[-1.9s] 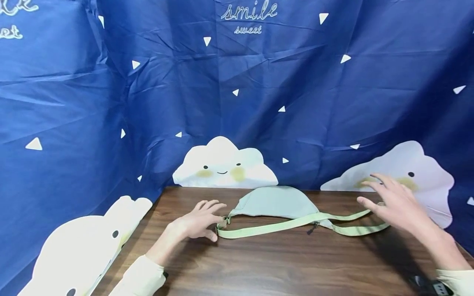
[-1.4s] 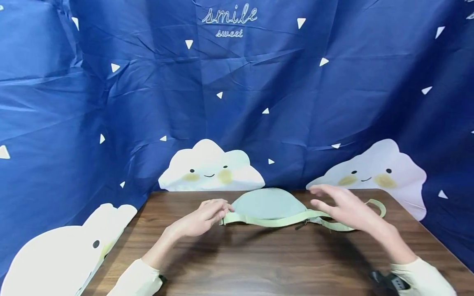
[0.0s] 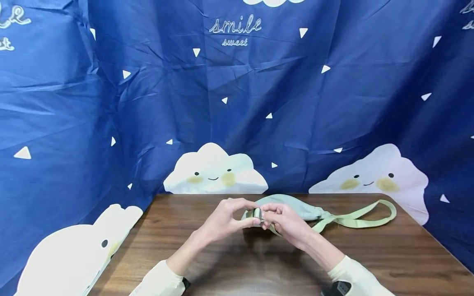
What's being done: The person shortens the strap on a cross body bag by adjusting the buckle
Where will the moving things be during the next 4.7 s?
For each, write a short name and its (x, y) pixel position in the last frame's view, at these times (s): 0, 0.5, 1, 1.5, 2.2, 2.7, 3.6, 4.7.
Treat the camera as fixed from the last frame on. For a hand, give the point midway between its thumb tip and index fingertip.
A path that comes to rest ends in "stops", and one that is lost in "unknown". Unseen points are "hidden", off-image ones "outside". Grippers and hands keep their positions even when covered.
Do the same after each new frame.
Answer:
light green cross body bag: (285, 201) (288, 202) (285, 200) (286, 200) (287, 200) (286, 199) (289, 202) (263, 208)
left hand: (263, 215) (262, 210) (262, 213) (261, 212) (260, 212) (259, 210) (262, 214) (243, 193)
right hand: (265, 216) (268, 210) (269, 215) (273, 218) (266, 216) (267, 212) (266, 215) (278, 201)

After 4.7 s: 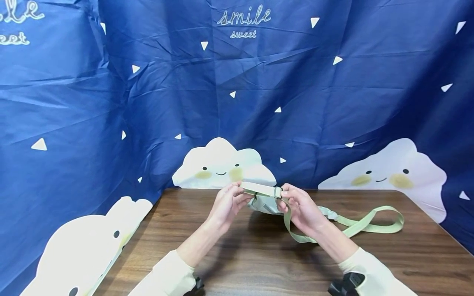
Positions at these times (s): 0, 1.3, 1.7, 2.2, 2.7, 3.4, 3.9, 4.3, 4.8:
light green cross body bag: (271, 203) (294, 193) (286, 192) (288, 193) (289, 193) (293, 192) (282, 212) (292, 193) (291, 193)
left hand: (251, 188) (273, 207) (267, 202) (269, 204) (271, 208) (272, 208) (264, 205) (272, 206) (270, 205)
right hand: (287, 196) (279, 211) (283, 209) (281, 208) (278, 210) (282, 206) (298, 191) (281, 205) (280, 207)

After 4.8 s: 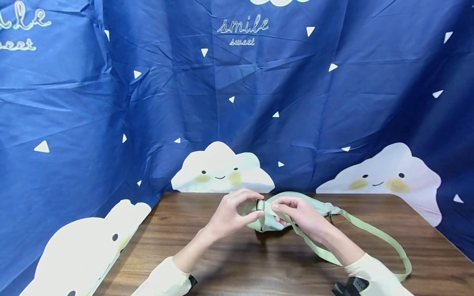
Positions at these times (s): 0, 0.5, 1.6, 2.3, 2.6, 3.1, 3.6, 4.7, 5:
light green cross body bag: (289, 195) (288, 196) (287, 195) (287, 196) (290, 197) (277, 207) (281, 202) (281, 222) (278, 223)
left hand: (268, 207) (269, 209) (266, 204) (268, 208) (272, 210) (271, 203) (274, 204) (280, 210) (280, 212)
right hand: (278, 209) (276, 212) (280, 212) (278, 213) (275, 216) (291, 192) (301, 183) (290, 208) (287, 217)

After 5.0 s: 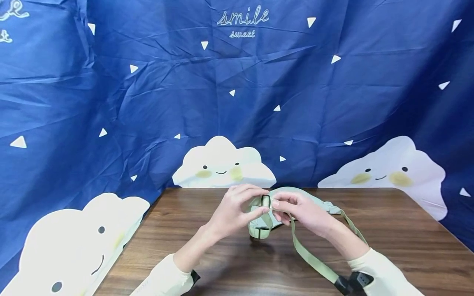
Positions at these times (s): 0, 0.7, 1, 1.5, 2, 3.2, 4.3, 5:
light green cross body bag: (271, 214) (271, 216) (275, 217) (274, 219) (273, 219) (280, 216) (276, 221) (278, 222)
left hand: (273, 201) (269, 203) (270, 206) (274, 208) (273, 207) (273, 211) (270, 205) (270, 206)
right hand: (281, 208) (280, 209) (283, 208) (280, 210) (279, 211) (293, 197) (282, 208) (283, 207)

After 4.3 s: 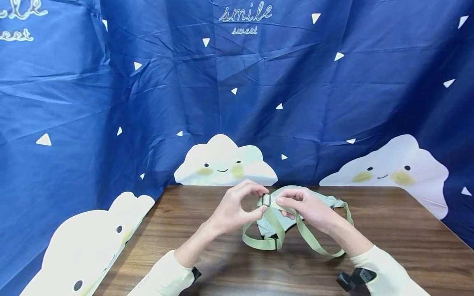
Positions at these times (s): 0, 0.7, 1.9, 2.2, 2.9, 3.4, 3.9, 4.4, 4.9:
light green cross body bag: (277, 216) (278, 217) (281, 219) (280, 222) (284, 216) (288, 209) (290, 208) (273, 203) (271, 193)
left hand: (271, 200) (271, 201) (271, 204) (274, 205) (274, 207) (276, 212) (259, 220) (246, 208) (273, 205)
right hand: (282, 204) (284, 202) (283, 206) (281, 207) (292, 192) (306, 182) (324, 172) (298, 193) (280, 207)

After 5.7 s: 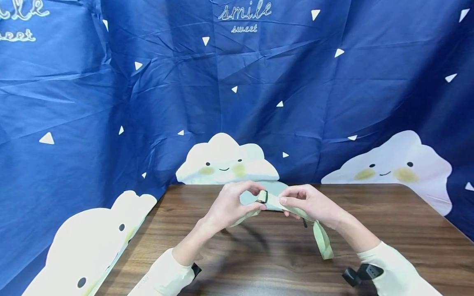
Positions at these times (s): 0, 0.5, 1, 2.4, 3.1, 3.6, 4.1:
left hand: (271, 200) (274, 211) (271, 199) (275, 200) (267, 205) (262, 207) (277, 202)
right hand: (286, 203) (280, 208) (285, 205) (280, 205) (294, 188) (295, 188) (282, 203)

